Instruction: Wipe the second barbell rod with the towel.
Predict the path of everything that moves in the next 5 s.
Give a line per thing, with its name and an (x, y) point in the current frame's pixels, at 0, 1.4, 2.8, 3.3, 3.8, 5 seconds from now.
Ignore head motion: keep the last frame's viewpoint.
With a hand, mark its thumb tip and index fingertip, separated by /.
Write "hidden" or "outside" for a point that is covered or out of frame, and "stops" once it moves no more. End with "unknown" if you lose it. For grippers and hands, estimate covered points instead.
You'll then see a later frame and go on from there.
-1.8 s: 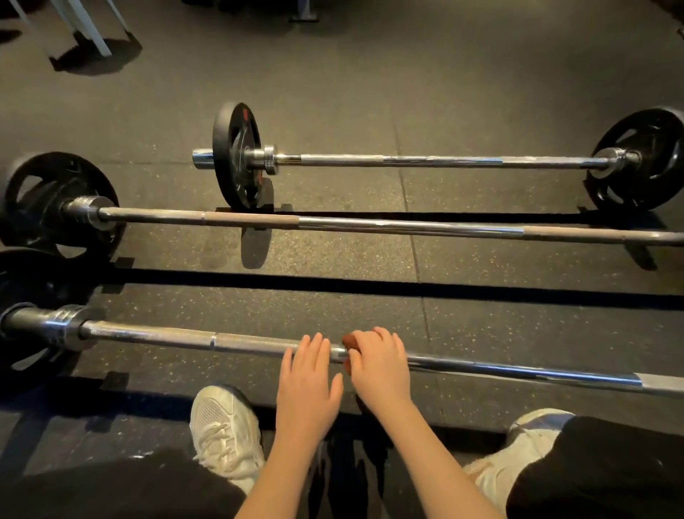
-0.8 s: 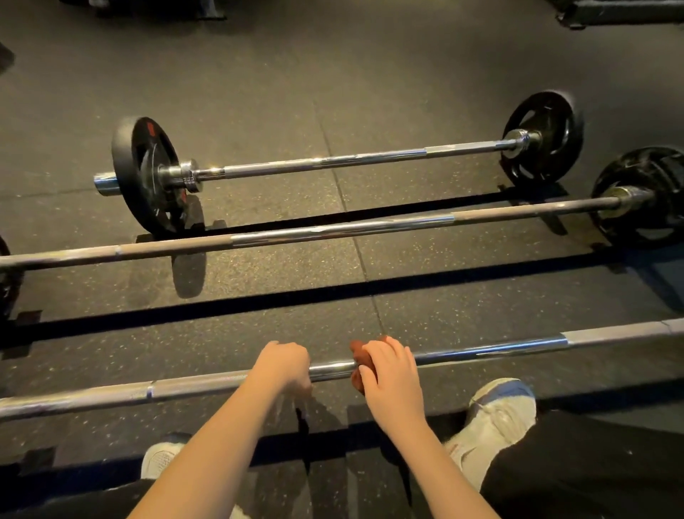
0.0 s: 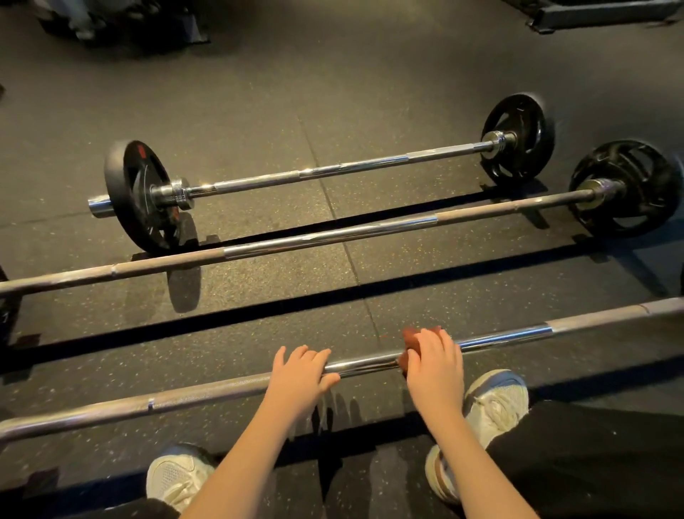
small reddish-brown towel: (410, 345) (463, 336) (472, 331) (412, 345) (398, 350) (312, 370)
left hand: (337, 369)/(328, 344) (416, 371)/(399, 328) (421, 379)/(398, 332) (393, 373)/(383, 335) (348, 384)/(340, 344) (277, 394)/(271, 353)
right hand: (413, 349)/(411, 340) (468, 337)/(466, 322) (468, 342)/(468, 329) (416, 336)/(409, 334) (401, 345)/(400, 339) (316, 374)/(317, 363)

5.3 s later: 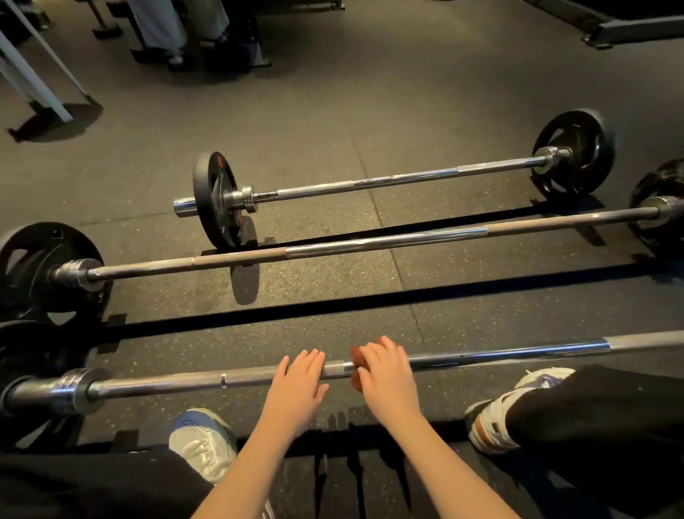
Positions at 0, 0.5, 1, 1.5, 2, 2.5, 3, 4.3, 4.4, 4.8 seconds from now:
small reddish-brown towel: (358, 364) (352, 365) (387, 357) (389, 358) (389, 357) (430, 353) (488, 342) (528, 341) (531, 342) (501, 347)
left hand: (326, 376)/(323, 343) (335, 374)/(329, 350) (348, 380)/(332, 370) (342, 376)/(335, 372) (374, 365)/(368, 350) (378, 363)/(374, 348) (431, 380)/(420, 335) (439, 382)/(424, 338) stops
right hand: (361, 365)/(359, 358) (356, 365)/(352, 354) (389, 359)/(384, 343) (392, 362)/(390, 340) (394, 368)/(389, 348) (439, 352)/(438, 348) (487, 348)/(496, 333) (533, 343)/(533, 333) (539, 340)/(538, 335) (502, 342)/(498, 343)

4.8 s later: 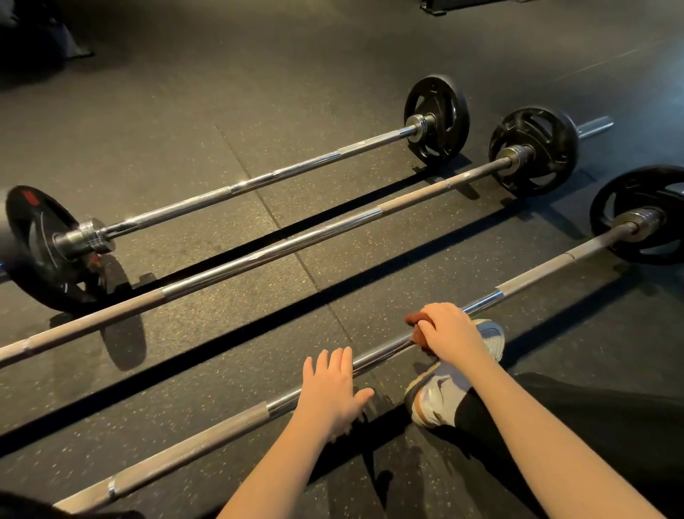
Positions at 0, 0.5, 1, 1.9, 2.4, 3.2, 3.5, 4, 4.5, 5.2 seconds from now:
small reddish-brown towel: (418, 325) (380, 342) (311, 379) (298, 391) (306, 386) (345, 362) (333, 373) (349, 363) (355, 353) (403, 325)
left hand: (371, 383)/(347, 343) (329, 389)/(320, 356) (289, 403)/(286, 394) (276, 430)/(261, 420) (257, 433)/(253, 425) (283, 408)/(267, 411) (296, 422)/(278, 407) (272, 439)/(268, 423) (335, 387)/(319, 370) (353, 378)/(343, 358)
right hand: (417, 321)/(414, 322) (380, 341)/(377, 338) (313, 372)/(306, 373) (299, 383)/(290, 385) (307, 379)/(300, 376) (348, 365)/(340, 354) (337, 378)/(330, 356) (348, 366)/(347, 347) (358, 356)/(355, 351) (405, 329)/(406, 324)

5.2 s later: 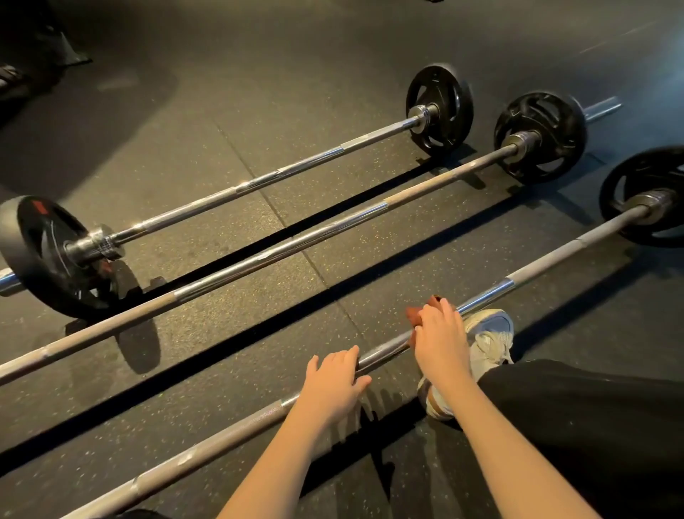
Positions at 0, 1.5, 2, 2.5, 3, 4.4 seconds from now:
small reddish-brown towel: (416, 319) (487, 279) (483, 282) (461, 298) (465, 294) (390, 343)
left hand: (368, 373)/(357, 353) (372, 363)/(368, 338) (371, 363)/(367, 339) (371, 362)/(368, 339) (373, 361)/(366, 334) (373, 363)/(364, 332)
right hand: (418, 322)/(418, 317) (491, 279)/(487, 275) (484, 287)/(478, 278) (464, 300)/(456, 290) (474, 290)/(466, 287) (390, 338)/(385, 333)

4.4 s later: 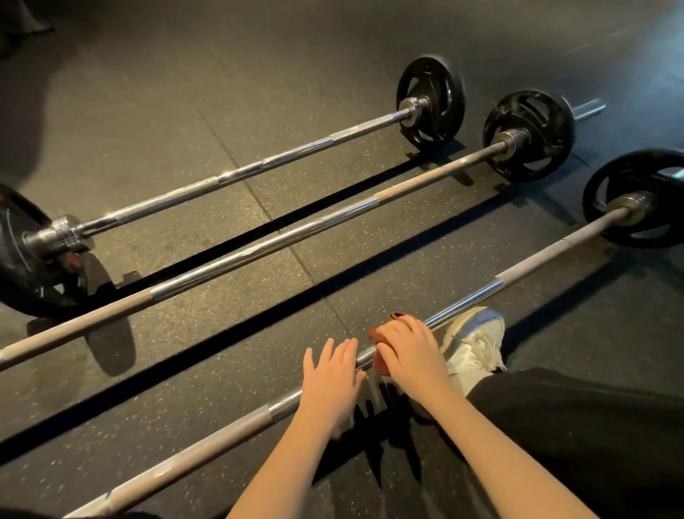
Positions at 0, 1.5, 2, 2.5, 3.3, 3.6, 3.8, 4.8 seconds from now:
small reddish-brown towel: (379, 345) (322, 375) (296, 392) (285, 404) (213, 453) (202, 447) (203, 453) (153, 478)
left hand: (362, 365)/(352, 333) (297, 412)/(281, 372) (273, 439)/(257, 393) (242, 466)/(226, 419) (166, 509)/(148, 463) outside/(117, 480) outside/(110, 487) outside/(93, 500)
right hand: (380, 340)/(375, 334) (324, 378)/(318, 359) (299, 396)/(290, 371) (281, 399)/(279, 386) (212, 449)/(207, 426) (200, 459)/(198, 425) (203, 450)/(203, 441) (154, 504)/(160, 483)

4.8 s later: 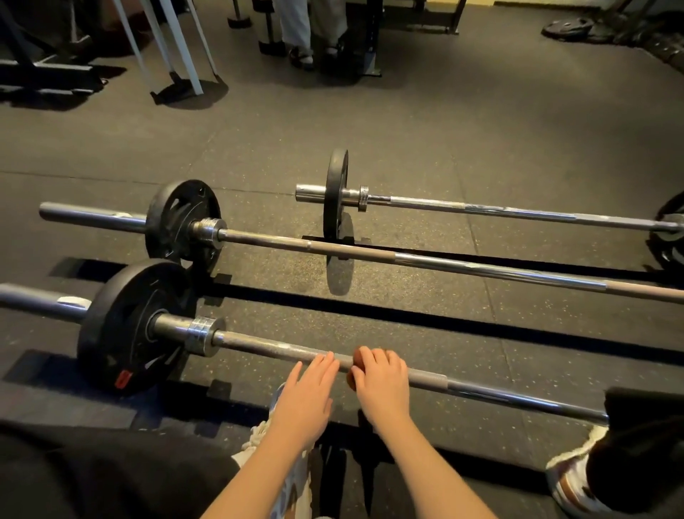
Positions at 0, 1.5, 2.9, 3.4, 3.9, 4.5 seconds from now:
small reddish-brown towel: (357, 364) (362, 359) (356, 365) (365, 361) (391, 368) (407, 359)
left hand: (332, 388)/(336, 347) (329, 387)/(338, 347) (328, 392)/(335, 350) (316, 415)/(329, 369) (321, 386)/(335, 347) (334, 388)/(343, 347)
right hand: (352, 379)/(358, 370) (357, 370)/(359, 364) (358, 353)/(359, 359) (370, 350)/(372, 361) (397, 353)/(395, 364) (403, 364)/(403, 362)

